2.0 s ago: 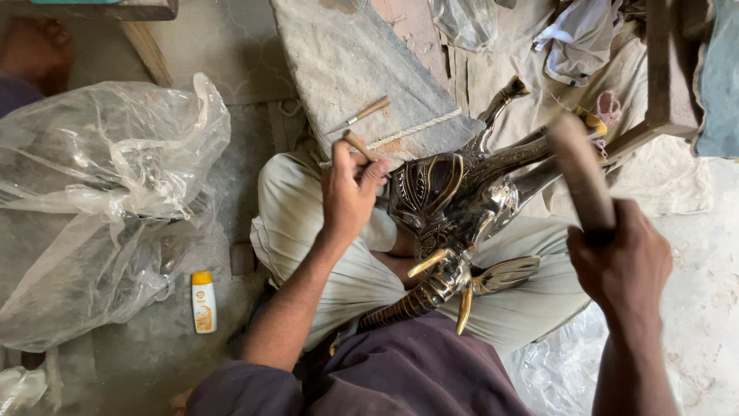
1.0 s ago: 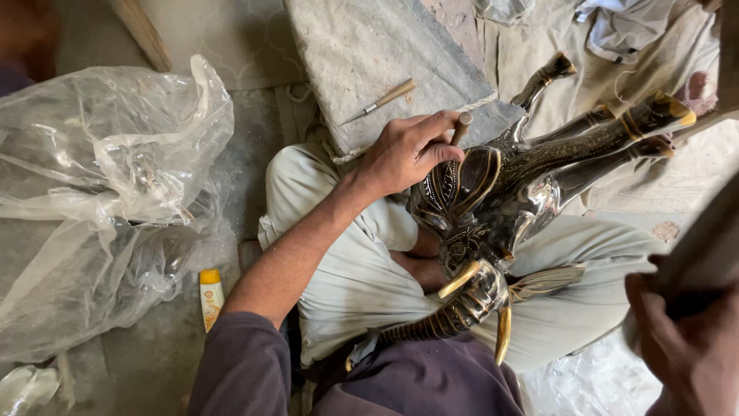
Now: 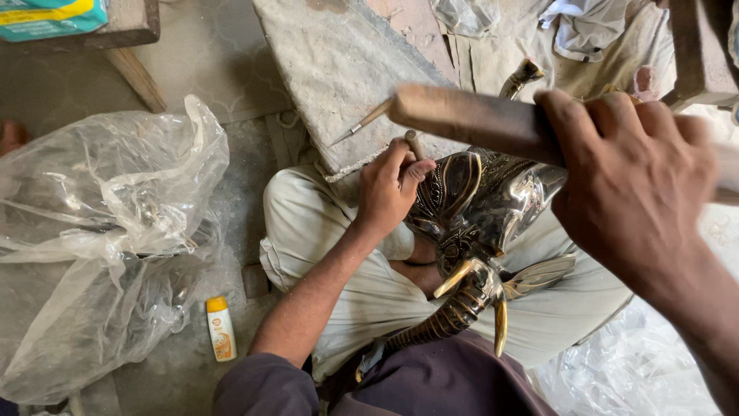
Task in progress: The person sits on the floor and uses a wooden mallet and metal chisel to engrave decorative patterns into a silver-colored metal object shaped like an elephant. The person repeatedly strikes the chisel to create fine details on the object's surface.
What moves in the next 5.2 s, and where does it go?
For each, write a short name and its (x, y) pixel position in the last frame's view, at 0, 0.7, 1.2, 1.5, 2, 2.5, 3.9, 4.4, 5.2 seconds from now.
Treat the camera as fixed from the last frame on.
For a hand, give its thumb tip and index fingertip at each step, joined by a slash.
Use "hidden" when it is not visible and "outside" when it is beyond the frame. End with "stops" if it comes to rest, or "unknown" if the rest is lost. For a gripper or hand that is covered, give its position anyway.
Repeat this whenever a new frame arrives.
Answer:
wooden mallet: (560, 136) (610, 121) (556, 202) (555, 218) (543, 196) (568, 143) (572, 102) (562, 177) (563, 149)
wooden-handled metal chisel: (417, 151) (433, 146) (441, 171) (430, 178) (422, 166) (413, 155) (422, 155) (447, 176) (413, 168)
left hand: (432, 163)/(419, 156) (444, 161)/(431, 141) (428, 168)/(455, 163) (418, 172)/(438, 167) (412, 175)/(427, 167) (423, 164)/(412, 153) (433, 167)/(421, 156) (434, 174)/(447, 162) (429, 179)/(418, 174)
right hand: (577, 145)/(564, 96) (593, 183)/(618, 119) (580, 221)/(592, 177) (557, 225)/(580, 193) (570, 210)/(564, 172) (592, 186)/(604, 137) (584, 156)/(606, 109) (581, 182)/(587, 154) (582, 169)/(594, 133)

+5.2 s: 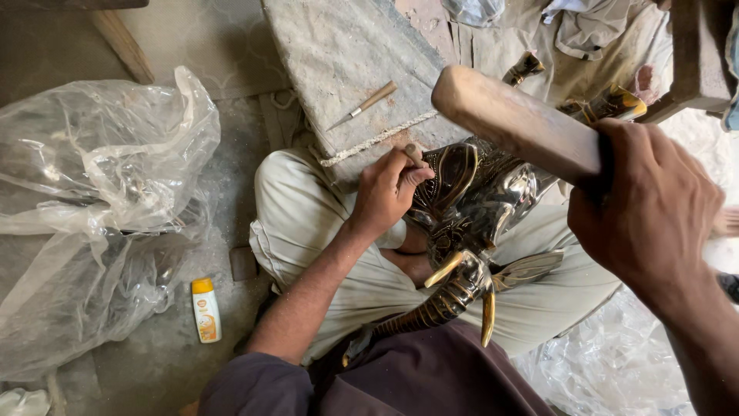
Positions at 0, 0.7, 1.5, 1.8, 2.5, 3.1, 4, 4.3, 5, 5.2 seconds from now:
wooden mallet: (572, 148) (594, 138) (582, 143) (583, 143) (539, 120) (516, 125) (527, 124) (518, 125) (522, 128) (528, 128)
wooden-handled metal chisel: (417, 161) (438, 143) (437, 142) (438, 140) (398, 155) (397, 172) hidden hidden hidden (405, 168)
left hand: (433, 173)/(421, 167) (446, 158)/(441, 127) (448, 157)/(439, 134) (449, 158)/(439, 135) (418, 165)/(401, 150) (414, 166)/(401, 163) (418, 169)/(406, 167) (420, 170)/(410, 172) stops
right hand: (588, 169)/(604, 133) (582, 160)/(620, 139) (588, 140)/(611, 133) (584, 149)/(608, 143) (566, 181)/(579, 114) (484, 137)/(459, 98) (492, 136)/(474, 107) (496, 124)/(468, 99) (503, 126)/(494, 105) (505, 128)/(510, 116)

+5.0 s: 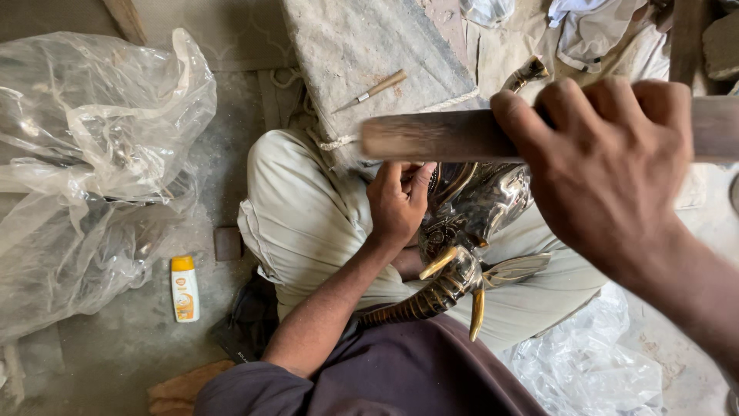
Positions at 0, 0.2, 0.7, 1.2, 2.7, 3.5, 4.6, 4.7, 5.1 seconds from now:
wooden mallet: (548, 132) (553, 133) (521, 139) (514, 132) (547, 149) (478, 164) (482, 173) (510, 187) (472, 183)
left hand: (430, 166)/(421, 161) (430, 165)/(420, 164) (431, 167)/(422, 165) (432, 169)/(424, 167) (432, 175)/(425, 162) (431, 176)/(425, 161) (430, 182)/(423, 171) (428, 183)/(423, 173) (428, 187)/(424, 180)
right hand: (529, 128)/(523, 105) (529, 131)/(535, 119) (527, 119)/(515, 108) (532, 135)/(538, 119) (540, 146)/(534, 128) (519, 174)/(511, 140) (511, 180)/(500, 147) (516, 191)/(504, 157) (511, 186)/(498, 159)

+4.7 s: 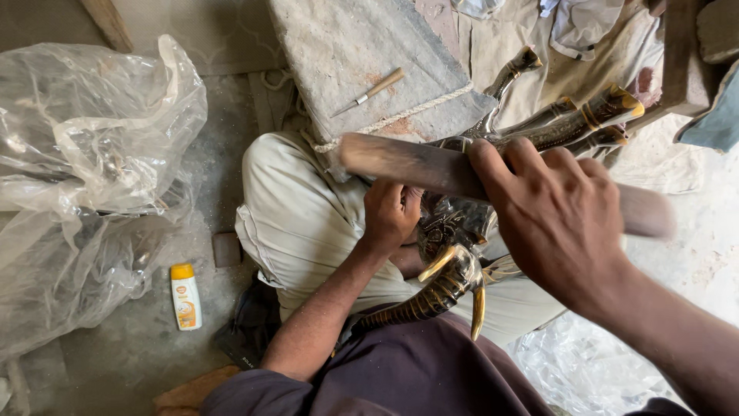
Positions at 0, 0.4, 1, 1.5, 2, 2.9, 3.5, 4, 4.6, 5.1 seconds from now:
wooden mallet: (502, 183) (464, 179) (546, 134) (562, 117) (521, 65) (546, 58) (539, 74) (577, 146) (602, 140) (598, 155)
wooden-handled metal chisel: hidden hidden (401, 133) (400, 122) (396, 124) (399, 129) (401, 129) (428, 124) (446, 127) (453, 126)
left hand: (420, 180)/(415, 170) (421, 184)/(417, 177) (416, 146)/(407, 128) (418, 138)/(403, 121) (415, 137)/(397, 134) (417, 140)/(400, 134) (420, 144)/(403, 139) (433, 141)/(428, 119) (446, 148)/(442, 122) (450, 147)/(451, 118)
right hand: (508, 186)/(496, 152) (504, 181)/(490, 154) (554, 186)/(579, 131) (592, 158)/(601, 86) (532, 58)/(497, 29) (525, 65)/(510, 43) (531, 74)/(522, 48) (592, 157)/(599, 122) (625, 168)/(641, 110) (611, 162)/(622, 119)

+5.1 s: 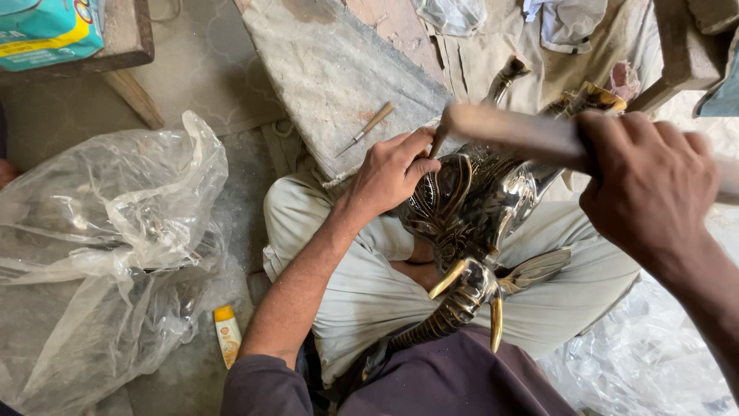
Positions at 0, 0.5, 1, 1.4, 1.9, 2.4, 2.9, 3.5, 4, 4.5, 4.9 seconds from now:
wooden mallet: (583, 148) (583, 159) (654, 224) (649, 231) (642, 200) (464, 159) (501, 157) (477, 144) (483, 138) (516, 140) (518, 142)
wooden-handled metal chisel: (436, 144) (413, 136) (366, 129) stops
wooden-handled metal chisel: (366, 128) (366, 128) (347, 125) (337, 185) (400, 179) hidden hidden hidden (401, 179) (405, 180) (407, 182)
left hand: (441, 163)/(436, 137) (425, 149)/(420, 121) (338, 141)/(332, 127) (352, 197)/(340, 181) (417, 186)/(402, 178) (415, 191)/(406, 193) (418, 187)/(409, 189) (415, 182)/(406, 176) (418, 181)/(409, 183) stops
right hand: (599, 152)/(598, 110) (611, 174)/(611, 147) (611, 261)/(636, 233) (610, 260)/(628, 239) (602, 237)/(630, 209) (500, 149)/(481, 126) (498, 154)/(501, 134) (488, 134)/(464, 111) (496, 132)/(478, 116) (508, 137)/(495, 119) (520, 148)/(505, 116)

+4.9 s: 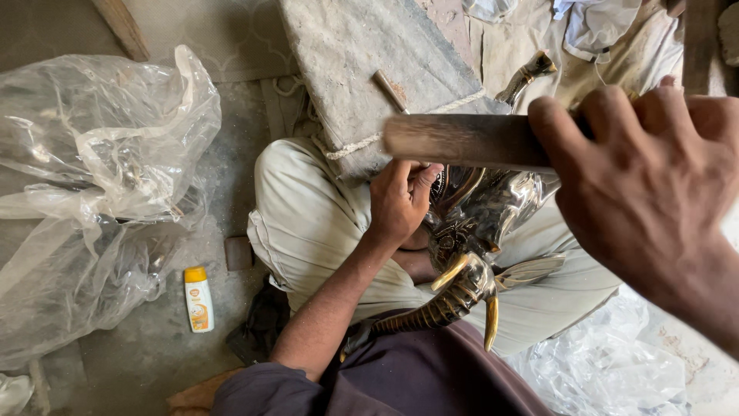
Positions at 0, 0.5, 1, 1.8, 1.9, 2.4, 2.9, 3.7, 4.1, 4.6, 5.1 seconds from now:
wooden mallet: (560, 141) (566, 140) (565, 147) (576, 122) (579, 119) (576, 120) (579, 125) (591, 152) (590, 101) (587, 153) (563, 152)
wooden-handled metal chisel: (421, 165) (420, 158) (426, 156) (427, 145) (428, 146) (429, 139) (432, 142) (437, 148) (435, 134) (419, 138) hidden
left hand: (436, 167)/(425, 164) (437, 167)/(424, 164) (440, 167)/(428, 164) (435, 158)/(424, 153) (442, 161)/(430, 155) (444, 154)/(432, 145) (445, 155)/(433, 145) (447, 158)/(440, 139) (447, 152)/(440, 132) (436, 149)/(426, 142) (429, 181)/(416, 174)
right hand: (559, 148)/(553, 110) (585, 160)/(565, 118) (595, 169)/(578, 124) (602, 129)/(603, 101) (608, 128)/(605, 93) (600, 126)/(595, 90) (598, 138)/(597, 98) (612, 161)/(616, 124) (608, 146)/(630, 99) (619, 165)/(611, 121) (556, 138)/(556, 125)

